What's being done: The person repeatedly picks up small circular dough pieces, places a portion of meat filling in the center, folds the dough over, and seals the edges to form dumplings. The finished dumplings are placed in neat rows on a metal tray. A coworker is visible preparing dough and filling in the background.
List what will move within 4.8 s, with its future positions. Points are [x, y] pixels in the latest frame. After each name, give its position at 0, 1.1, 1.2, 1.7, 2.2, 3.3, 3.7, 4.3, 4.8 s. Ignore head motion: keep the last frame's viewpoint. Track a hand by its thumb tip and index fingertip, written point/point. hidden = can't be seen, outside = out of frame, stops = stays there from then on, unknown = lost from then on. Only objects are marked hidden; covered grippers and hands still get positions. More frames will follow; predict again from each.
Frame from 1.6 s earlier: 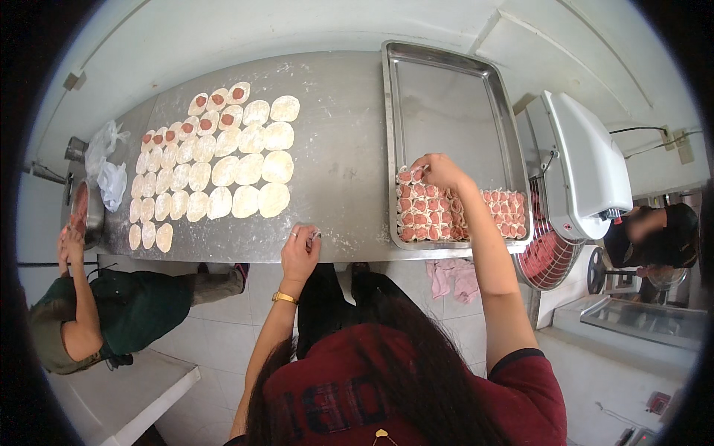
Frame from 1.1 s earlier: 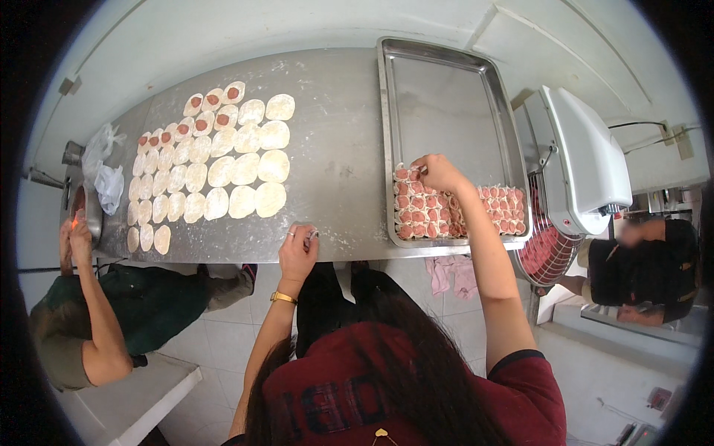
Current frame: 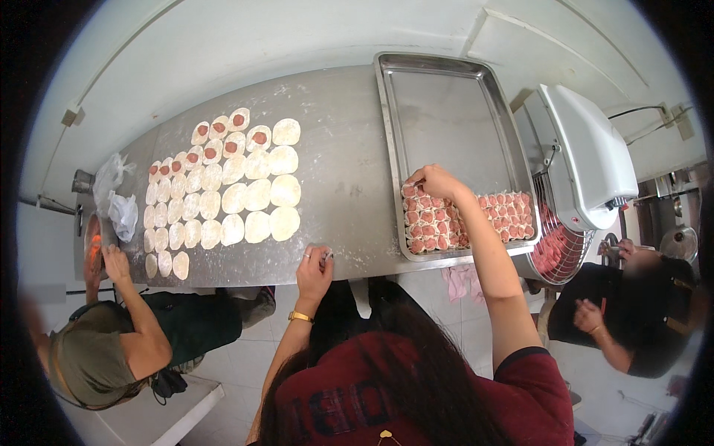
dumpling wrapper with meat filling: [201, 133] [208, 131] [201, 133] [235, 165] [338, 243] [329, 254] [342, 253] [345, 260] [344, 260]
left hand: [328, 257]/[326, 253] [207, 136]/[207, 140] [199, 134]/[204, 135] [243, 163]/[255, 160] [333, 238]/[333, 233] [330, 255]/[327, 252] [337, 261]/[333, 256] [350, 265]/[340, 248] [350, 264]/[341, 256]
right hand: [427, 186]/[409, 183] [430, 239]/[426, 222] [429, 240]/[425, 224] [316, 191]/[311, 186] [358, 236]/[358, 240] [348, 254]/[345, 238] [362, 248]/[355, 232] [363, 255]/[355, 245] [361, 251]/[349, 241]

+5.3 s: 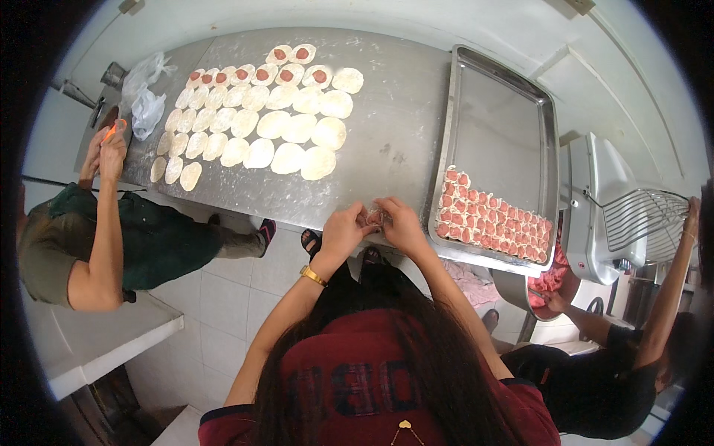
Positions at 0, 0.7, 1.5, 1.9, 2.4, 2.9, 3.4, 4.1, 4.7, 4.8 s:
dumpling wrapper with meat filling: [371, 217] [369, 214] [371, 204] [374, 205] [439, 180] [476, 174] [477, 181] stops
left hand: [371, 228]/[363, 215] [369, 221]/[362, 211] [365, 214]/[365, 199] [366, 214]/[365, 200] [347, 214]/[344, 203] [347, 212]/[345, 202] [346, 212]/[345, 202] [339, 209]/[336, 201] stops
right hand: [381, 216]/[377, 205] [381, 219]/[373, 201] [378, 211]/[373, 200] [382, 214]/[375, 200] [430, 186]/[428, 173] [472, 179]/[466, 168] [475, 186]/[465, 174] [468, 183]/[457, 171] [462, 181]/[465, 180] [463, 180]/[464, 180]

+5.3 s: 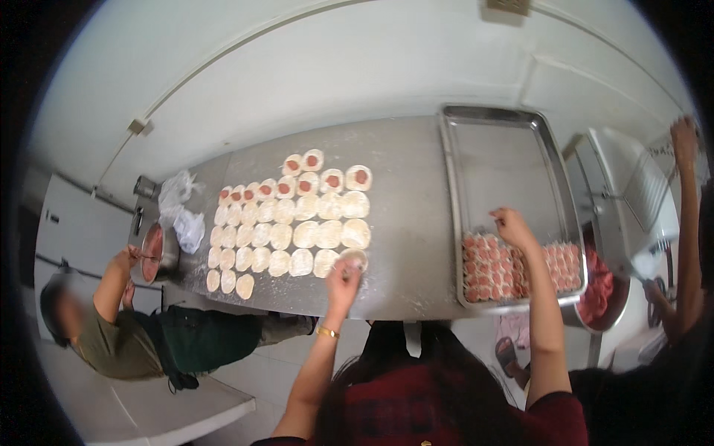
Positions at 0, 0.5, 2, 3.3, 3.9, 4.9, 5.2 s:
dumpling wrapper with meat filling: [292, 165] [297, 169] [403, 277] [406, 284] [408, 291] stops
left hand: [355, 269]/[355, 263] [288, 179]/[282, 179] [387, 282]/[390, 277] [396, 294]/[394, 286] [408, 298]/[401, 283] [412, 298]/[406, 289] [413, 297]/[407, 288]
right hand: [500, 223]/[490, 213] [504, 269]/[500, 258] [416, 273]/[414, 271] [416, 289]/[415, 276] [423, 287]/[412, 276] stops

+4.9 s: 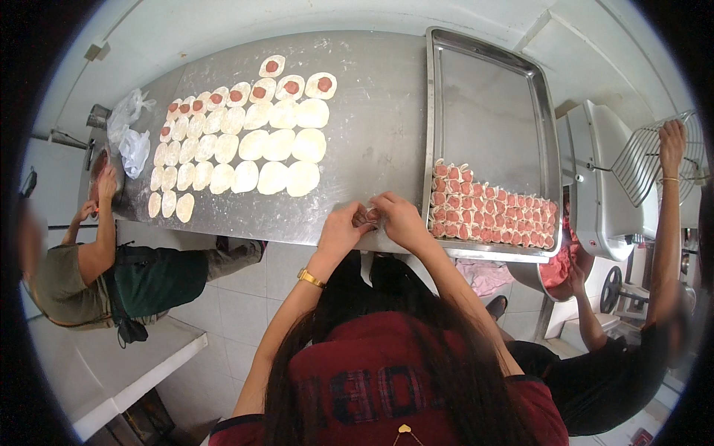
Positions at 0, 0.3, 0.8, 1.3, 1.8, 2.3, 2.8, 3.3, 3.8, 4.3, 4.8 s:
dumpling wrapper with meat filling: [369, 215] [369, 214] [368, 212] [484, 161] [478, 174] [477, 177] [479, 181] [479, 181] [479, 181] [476, 179] [475, 176]
dumpling wrapper with meat filling: [272, 67] [272, 67] [272, 67] [272, 67] [272, 67] [272, 67] [272, 67] [272, 67] [259, 64] [301, 154] [337, 198]
left hand: [369, 224]/[363, 213] [370, 223]/[364, 212] [366, 216]/[363, 206] [343, 222]/[340, 215] [341, 223]/[337, 216] [337, 223]/[337, 218] [303, 141]/[303, 135] [262, 82]/[252, 83] [239, 68]/[247, 67] [282, 150]/[291, 148] [315, 194]/[324, 187]
right hand: [386, 215]/[374, 203] [384, 216]/[374, 203] [382, 211]/[374, 202] [480, 168]/[481, 150] [480, 179]/[472, 166] [484, 175]/[475, 165] [490, 181]/[483, 168] [530, 244]/[532, 227] [511, 214]/[512, 197] [482, 176]/[472, 169] [484, 176]/[473, 168]

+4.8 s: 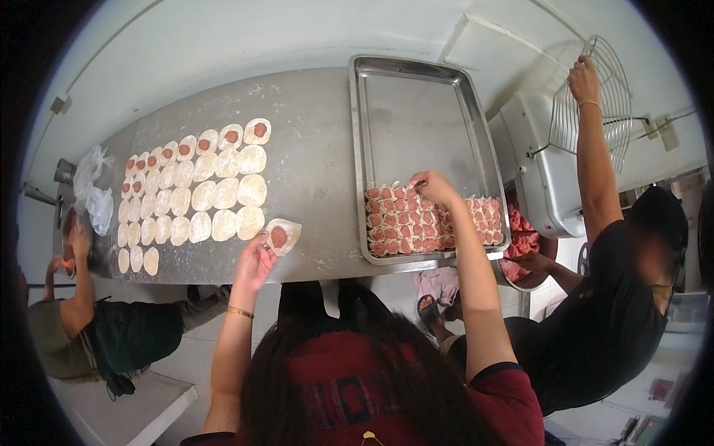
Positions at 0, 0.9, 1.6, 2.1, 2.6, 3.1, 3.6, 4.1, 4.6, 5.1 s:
dumpling wrapper with meat filling: [280, 236] [301, 247] [309, 246] [312, 246] [304, 240] [318, 245] [320, 250] stops
left hand: [263, 235]/[270, 227] [285, 243]/[296, 233] [294, 242]/[305, 236] [303, 256]/[304, 243] [300, 248]/[296, 242] [311, 255]/[306, 247] [320, 260]/[313, 247] [328, 258]/[316, 252] stops
right hand: [421, 190]/[410, 184] [424, 187]/[417, 183] [324, 227]/[317, 231] [328, 244]/[323, 236] [318, 244]/[317, 233] [330, 249]/[322, 235] [334, 246]/[325, 240] stops

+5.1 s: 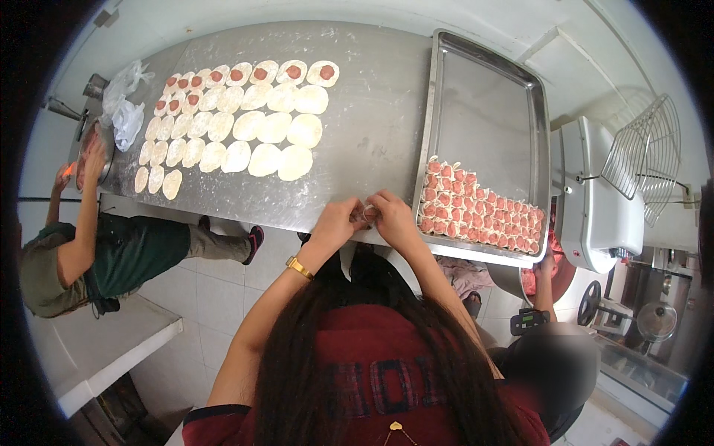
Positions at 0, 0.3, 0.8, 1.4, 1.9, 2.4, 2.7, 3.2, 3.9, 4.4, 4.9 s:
dumpling wrapper with meat filling: [366, 213] [368, 208] [368, 203] [407, 198] [495, 172] [480, 176] [482, 175] [477, 177] [480, 179] stops
round dumpling wrapper: [324, 74] [324, 74] [324, 74] [324, 74] [321, 75] [330, 71] [340, 82] [336, 140] [350, 174] [359, 197] [374, 196]
left hand: [363, 222]/[358, 211] [365, 220]/[362, 206] [365, 212]/[364, 199] [315, 102]/[311, 99] [311, 82]/[297, 79] [316, 70]/[320, 71] [317, 81]/[325, 80] [313, 139]/[321, 133] [327, 172]/[333, 162] [339, 194]/[347, 184] [354, 189]/[363, 181]
right hand: [379, 212]/[371, 203] [378, 212]/[376, 202] [380, 206]/[374, 198] [407, 208]/[405, 190] [491, 182]/[491, 168] [481, 182]/[473, 173] [480, 181]/[474, 170] [477, 182]/[470, 171] [478, 180]/[474, 174] [487, 182]/[480, 171] [408, 172]/[400, 170]

